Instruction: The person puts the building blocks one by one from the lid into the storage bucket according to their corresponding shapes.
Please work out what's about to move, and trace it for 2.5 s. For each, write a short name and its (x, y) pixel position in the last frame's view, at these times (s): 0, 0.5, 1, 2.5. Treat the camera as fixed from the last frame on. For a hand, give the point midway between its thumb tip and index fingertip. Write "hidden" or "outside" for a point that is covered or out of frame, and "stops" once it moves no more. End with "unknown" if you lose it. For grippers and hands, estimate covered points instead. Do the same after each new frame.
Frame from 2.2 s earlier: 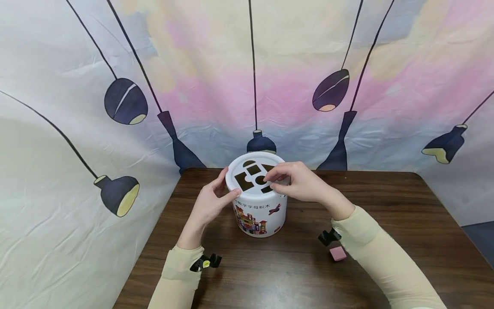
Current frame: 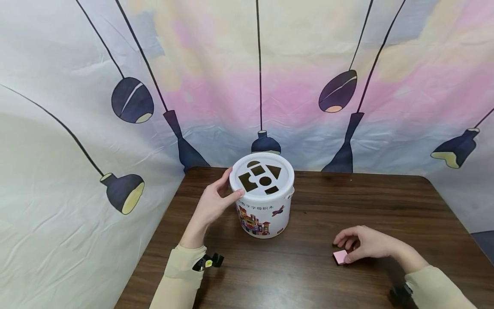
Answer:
pink cube building block: (340, 257) (340, 257) (340, 256) (276, 159)
right hand: (335, 253) (335, 257) (334, 258) (270, 159)

